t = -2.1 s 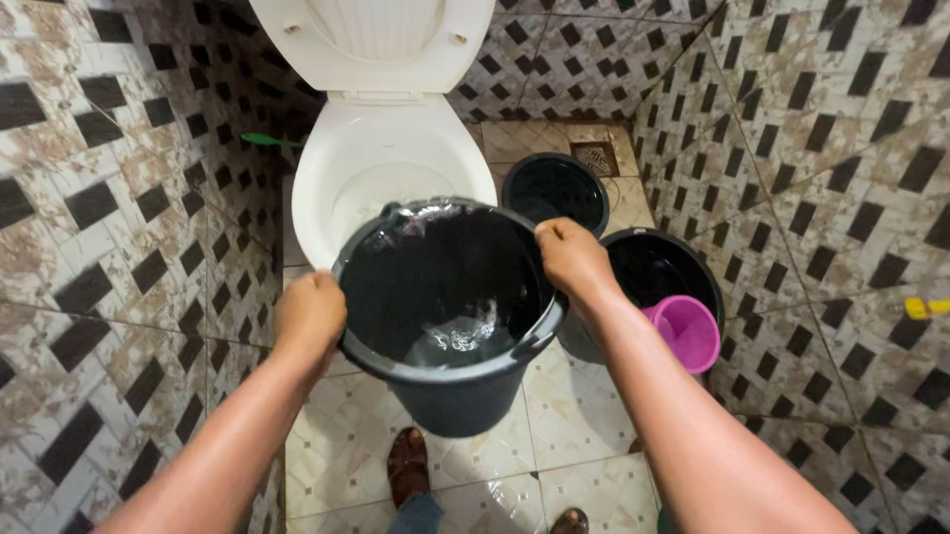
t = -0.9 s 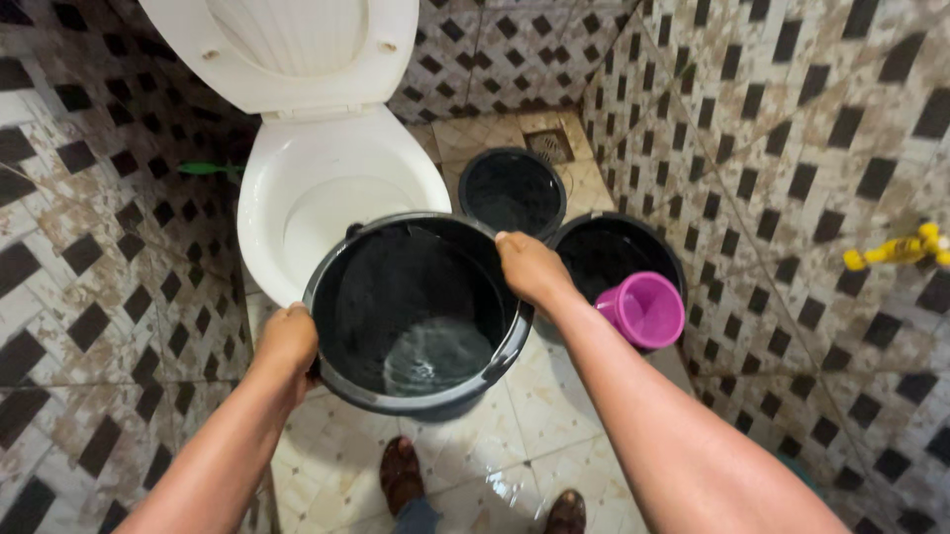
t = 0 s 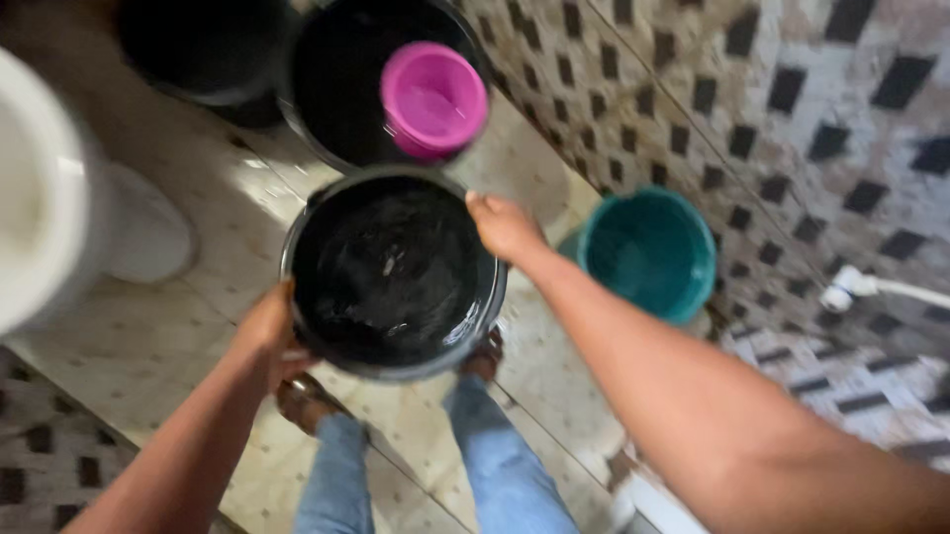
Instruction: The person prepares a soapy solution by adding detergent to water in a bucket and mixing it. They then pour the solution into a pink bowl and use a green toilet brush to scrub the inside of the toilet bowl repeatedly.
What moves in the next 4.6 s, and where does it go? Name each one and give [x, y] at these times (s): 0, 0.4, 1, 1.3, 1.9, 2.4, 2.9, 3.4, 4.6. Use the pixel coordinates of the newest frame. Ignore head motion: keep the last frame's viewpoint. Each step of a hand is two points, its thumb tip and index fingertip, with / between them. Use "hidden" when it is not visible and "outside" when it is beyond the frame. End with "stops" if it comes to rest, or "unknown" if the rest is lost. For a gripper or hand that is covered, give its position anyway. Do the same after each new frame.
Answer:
small black bucket with grey rim: [393, 273] [506, 211] [521, 211] [510, 293] stops
left hand: [288, 280]/[309, 300] [437, 250]/[432, 243] [469, 235]/[461, 236] [478, 169]/[469, 163] outside unknown
right hand: [469, 192]/[476, 222] [553, 203]/[569, 194] [565, 209]/[582, 179] [575, 165]/[592, 143] outside outside outside unknown

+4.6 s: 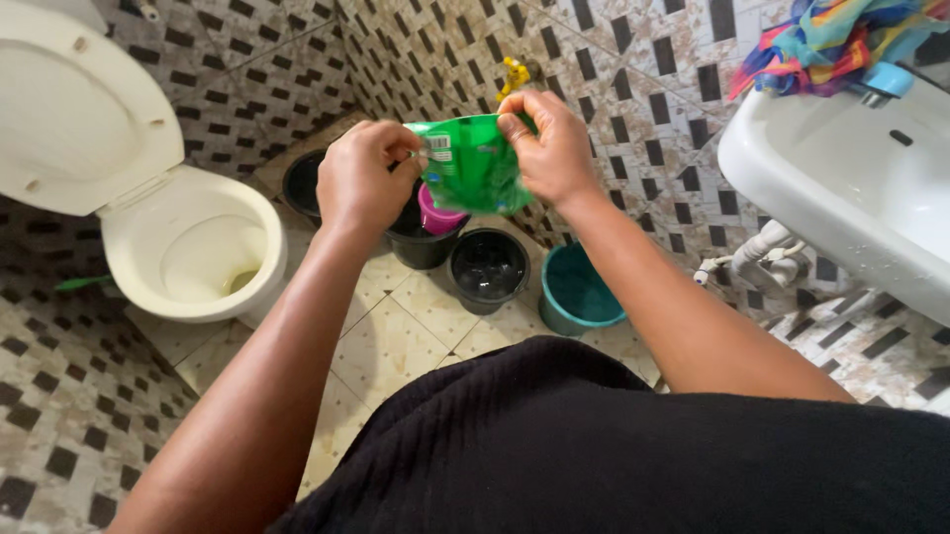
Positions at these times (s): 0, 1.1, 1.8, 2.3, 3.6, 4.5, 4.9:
green Viva detergent packet: [471, 165] [439, 170] [419, 196] [407, 197] [409, 232] [437, 234] [439, 214]
left hand: [422, 166]/[414, 148] [405, 139]/[400, 128] [395, 152]/[387, 142] [397, 146]/[388, 136] [400, 174]/[398, 193] [437, 157]/[417, 137] [424, 187]/[416, 175]
right hand: [499, 118]/[504, 112] [478, 131]/[484, 116] [432, 168]/[433, 164] [421, 155]/[424, 147] [418, 187]/[431, 182] [444, 170]/[445, 154] [455, 154]/[452, 131]

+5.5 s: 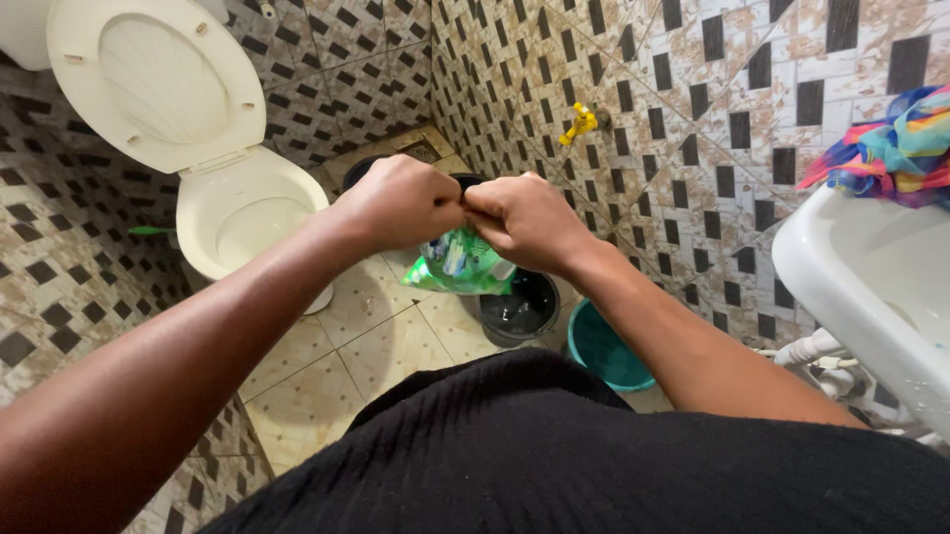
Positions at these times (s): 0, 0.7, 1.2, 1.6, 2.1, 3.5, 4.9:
green Viva detergent packet: [462, 257] [460, 268] [442, 234] [442, 269] [452, 272] [472, 187] [430, 209]
left hand: [455, 214]/[443, 211] [457, 178]/[452, 186] [436, 189]/[435, 196] [425, 244]/[421, 243] [451, 216]/[435, 221] [421, 180]/[424, 179] [366, 195]/[435, 190]
right hand: [467, 222]/[479, 217] [454, 205]/[469, 208] [455, 199]/[462, 194] [462, 245]/[463, 238] [464, 227]/[487, 224] [536, 187]/[503, 180] [454, 158]/[470, 183]

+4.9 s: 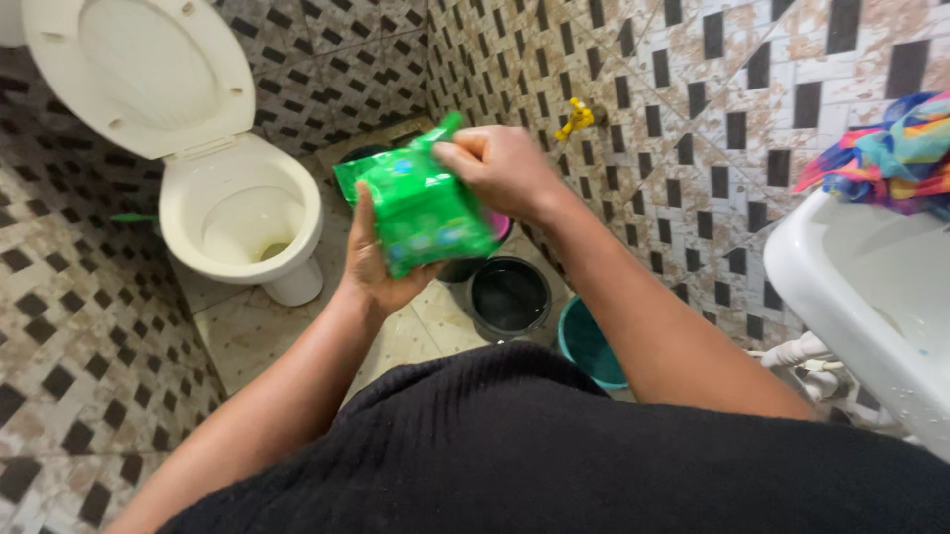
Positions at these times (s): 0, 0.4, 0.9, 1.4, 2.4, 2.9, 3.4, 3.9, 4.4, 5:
green Viva detergent packet: [419, 203] [447, 228] [452, 247] [476, 227] [444, 232] [432, 220] [456, 230] [442, 220] [417, 213] [444, 244]
left hand: [352, 191]/[423, 184] [379, 194]/[446, 221] [456, 223]/[495, 260] [441, 186]/[442, 188] [442, 149]/[443, 165] [428, 163]/[424, 171] [451, 196]/[427, 196] [436, 158]/[435, 181] [435, 157]/[434, 169] [425, 138]/[425, 152]
right hand: [442, 151]/[458, 176] [438, 161]/[448, 187] [425, 227]/[411, 186] [460, 203]/[462, 188] [454, 172]/[472, 168] [448, 192]/[453, 171] [458, 202]/[462, 187] [442, 178]/[466, 188] [421, 206]/[439, 165] [425, 185]/[436, 181]

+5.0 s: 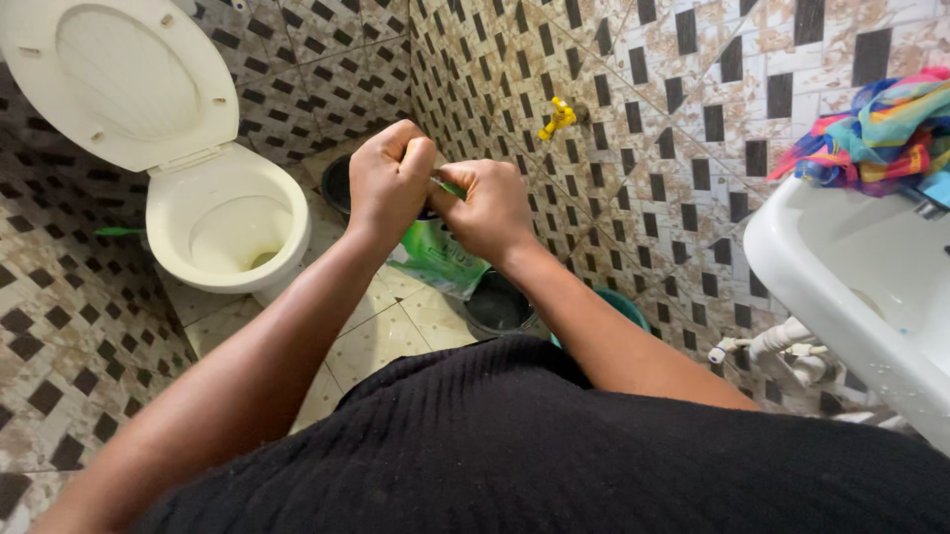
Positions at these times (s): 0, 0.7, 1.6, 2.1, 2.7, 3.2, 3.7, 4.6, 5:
green Viva detergent packet: [438, 249] [430, 234] [475, 240] [494, 217] [510, 273] [511, 297] [512, 299] stops
left hand: [421, 144]/[421, 158] [385, 134]/[393, 147] [463, 255]/[465, 230] [484, 225]/[483, 213] [499, 268]/[497, 270] [500, 279]/[497, 299] [498, 285]/[493, 303] stops
right hand: [419, 191]/[431, 187] [419, 192]/[429, 192] [452, 209]/[464, 200] [536, 214]/[521, 213] [532, 265]/[521, 269] [532, 289]/[521, 296] [525, 284]/[516, 292] [526, 291]/[525, 297] [525, 294]/[526, 298]

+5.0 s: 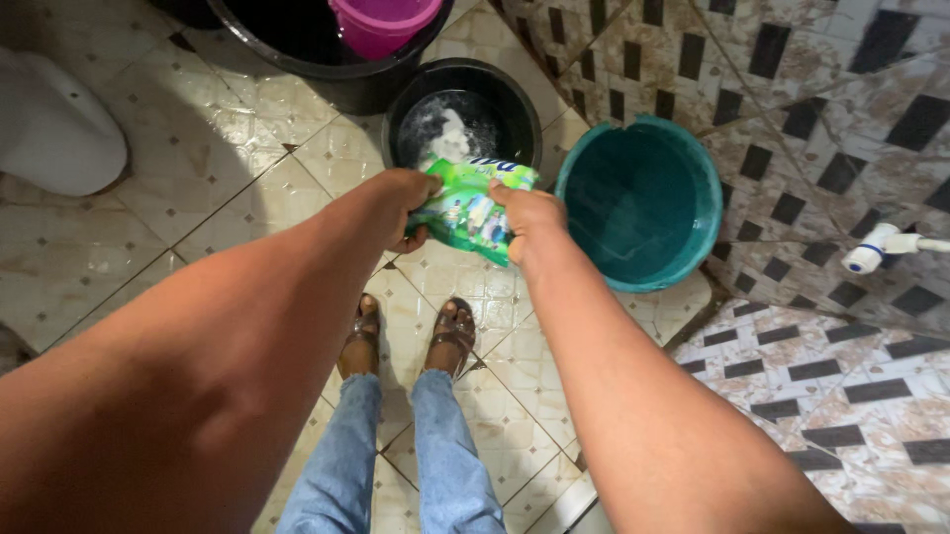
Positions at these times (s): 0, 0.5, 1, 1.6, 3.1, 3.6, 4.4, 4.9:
green Viva detergent packet: [475, 208] [472, 194] [461, 104] hidden hidden hidden hidden hidden
left hand: [440, 176]/[433, 201] [439, 182]/[437, 182] [370, 142]/[386, 74] unknown
right hand: [494, 180]/[497, 184] [498, 208]/[502, 193] [526, 154]/[542, 88] unknown

